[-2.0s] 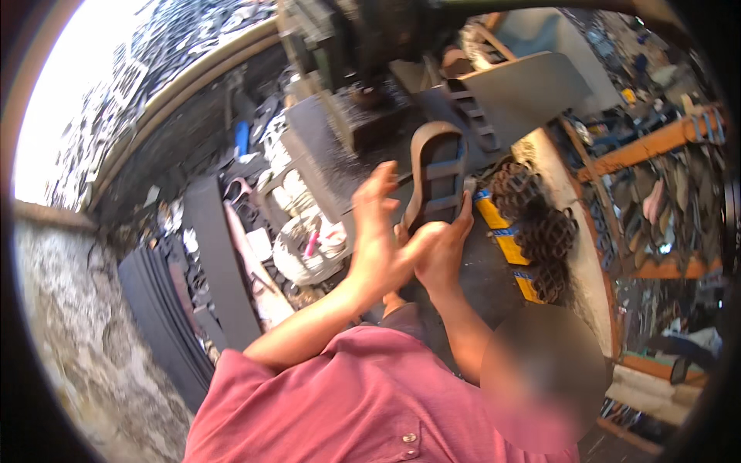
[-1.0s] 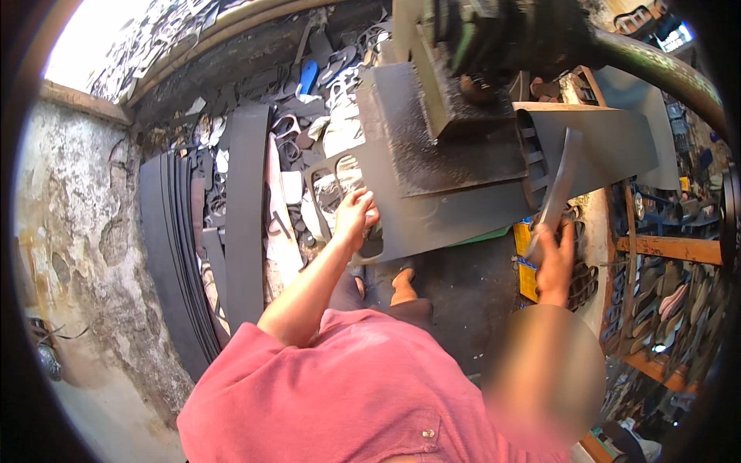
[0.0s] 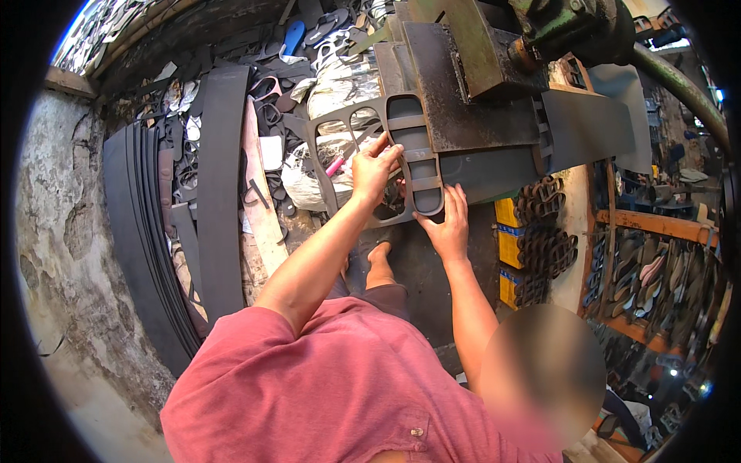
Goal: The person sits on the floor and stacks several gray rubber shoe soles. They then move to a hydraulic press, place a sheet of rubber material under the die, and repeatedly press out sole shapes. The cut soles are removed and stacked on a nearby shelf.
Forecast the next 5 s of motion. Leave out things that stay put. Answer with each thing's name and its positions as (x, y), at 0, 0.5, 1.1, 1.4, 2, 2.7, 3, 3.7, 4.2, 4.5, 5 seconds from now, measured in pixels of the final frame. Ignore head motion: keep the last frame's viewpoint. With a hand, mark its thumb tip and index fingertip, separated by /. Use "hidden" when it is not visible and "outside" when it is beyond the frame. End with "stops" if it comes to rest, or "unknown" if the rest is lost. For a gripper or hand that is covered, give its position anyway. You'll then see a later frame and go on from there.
sole-shaped metal cutting die: (542, 137) (542, 137) (542, 137) (542, 137) (542, 137) (542, 137) (542, 137) (542, 137) (542, 137) (542, 137) (559, 124)
sole-shaped metal cutting die: (415, 155) (431, 154) hidden hidden hidden (391, 136) (363, 135) (455, 267) (452, 187) (556, 139) (560, 125)
long dark gray rubber sheet: (498, 171) (505, 163) (544, 110) (563, 113) (563, 113) (499, 160) (497, 161) (497, 161) (497, 161) (496, 161) (475, 173)
long metal press lever: (683, 90) (683, 90) (683, 90) (646, 98) (561, 122) (637, 104) (688, 96) stops
gray rubber sole cutout: hidden hidden hidden hidden hidden hidden hidden (461, 264) (512, 233) hidden hidden
left hand: (400, 146)/(388, 132) (408, 142)/(397, 124) (488, 45)/(470, 16) unknown
right hand: (418, 215)/(445, 187) (451, 203)/(473, 177) (497, 159)/(509, 151) unknown

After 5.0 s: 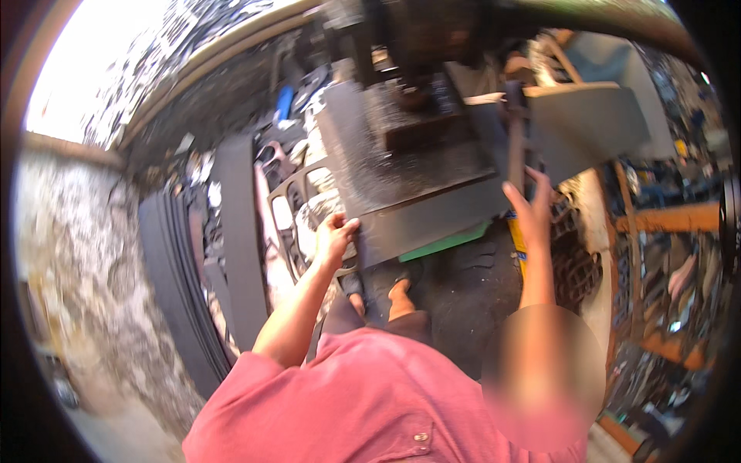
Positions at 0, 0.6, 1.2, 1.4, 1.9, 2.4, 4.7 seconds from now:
sole-shaped metal cutting die: (515, 145) (362, 210) (373, 213) (405, 222) (405, 222) (425, 202) (311, 210)
long dark gray rubber sheet: (452, 215) (454, 219) (455, 214) (474, 204) (472, 205) (510, 153) (461, 201)
left hand: (358, 221)/(351, 213) (352, 234)/(359, 228) (359, 229)/(363, 221) (381, 212)/(376, 192) (379, 211)/(379, 183) (340, 208)/(342, 202) (330, 201)/(304, 198)
right hand: (503, 190)/(529, 169) (356, 259)/(373, 237) (395, 268)/(419, 239) (400, 254)/(435, 222) (404, 253)/(435, 220) (433, 220)/(462, 193) unknown

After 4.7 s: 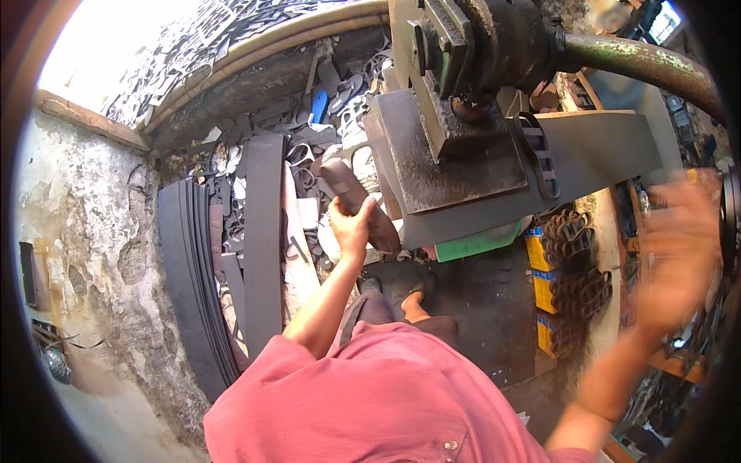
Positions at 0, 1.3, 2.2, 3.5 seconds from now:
sole-shaped metal cutting die: (359, 206) (422, 271) (568, 159) (583, 149)
sole-shaped metal cutting die: (536, 156) (536, 156) (536, 156) (419, 211)
gray rubber sole cutout: hidden (445, 328) (468, 331) (468, 331)
left hand: (378, 199)/(351, 195) (422, 288)/(427, 245) (414, 216)/(397, 212) (396, 207)/(392, 195)

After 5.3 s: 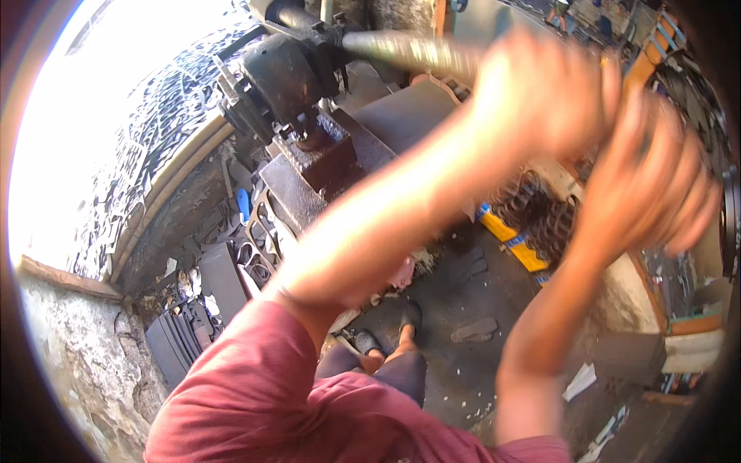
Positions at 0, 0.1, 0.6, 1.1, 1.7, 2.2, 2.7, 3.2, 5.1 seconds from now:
sole-shaped metal cutting die: (454, 101) (454, 101) (454, 101) (454, 101) (454, 101) (412, 149) (300, 267) (317, 253) hidden
sole-shaped metal cutting die: hidden hidden hidden (300, 264) (413, 158) (431, 142) stops
long dark gray rubber sheet: (388, 125) (388, 125) (405, 106) (363, 110) (362, 194) (389, 202) (360, 233) (358, 239) (380, 125)
long metal press lever: (428, 54) (386, 115) (433, 48) outside (368, 10) (368, 10) (368, 10) (368, 10) (402, 115)
left hand: (595, 107)/(571, 94) (470, 208)/(466, 199) (337, 254)/(332, 242) (299, 256)/(294, 260) (316, 264)/(291, 257) (314, 268)/(308, 264) (309, 278)/(314, 274) (313, 274)/(319, 271) (470, 226)/(482, 204)
right hand: (618, 85)/(641, 94) (454, 226)/(481, 211) unknown

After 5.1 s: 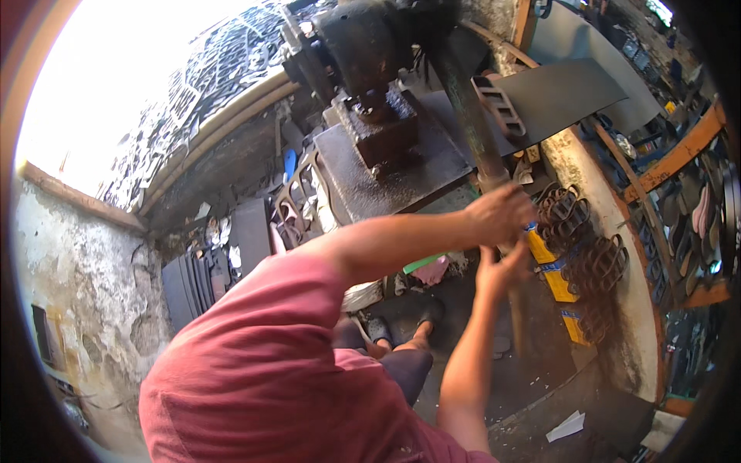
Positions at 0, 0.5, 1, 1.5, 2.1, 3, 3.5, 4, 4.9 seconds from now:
sole-shaped metal cutting die: hidden hidden (305, 246) (467, 178) (474, 116) (477, 141) stops
sole-shaped metal cutting die: (499, 108) (499, 108) (499, 108) (499, 108) (499, 108) (360, 239) (382, 234) (412, 236) hidden
long dark gray rubber sheet: (446, 122) (454, 128) (421, 207) (421, 207) (445, 224) (446, 232) (456, 217) (485, 175) (429, 215)
long metal press lever: (469, 116) (459, 65) outside stops
left hand: (514, 242)/(531, 223) (360, 253)/(361, 244) (322, 230)/(303, 234) (412, 252)/(366, 207) (375, 275)/(362, 279) (339, 247)/(344, 244) (352, 229)/(348, 219) (326, 235)/(325, 235) unknown

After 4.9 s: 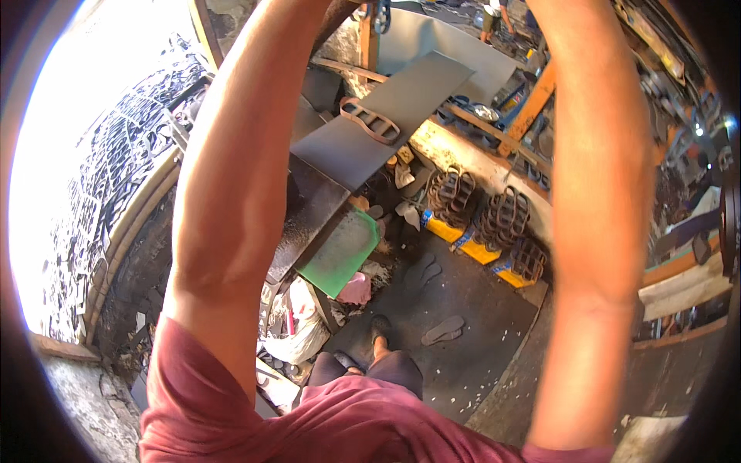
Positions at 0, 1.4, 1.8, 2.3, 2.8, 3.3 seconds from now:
sole-shaped metal cutting die: (370, 120) (370, 120) (370, 120) (370, 120) (370, 120) (324, 154)
sole-shaped metal cutting die: hidden (241, 304) (320, 308) (314, 334) (325, 250) (366, 151)
long dark gray rubber sheet: (342, 150) (342, 150) (342, 150) (342, 150) (342, 150) (330, 228)
left hand: outside (240, 307)/(230, 304) (343, 321)/(301, 292) (338, 351)/(299, 319) (306, 267)/(275, 266) (272, 302)/(270, 297)

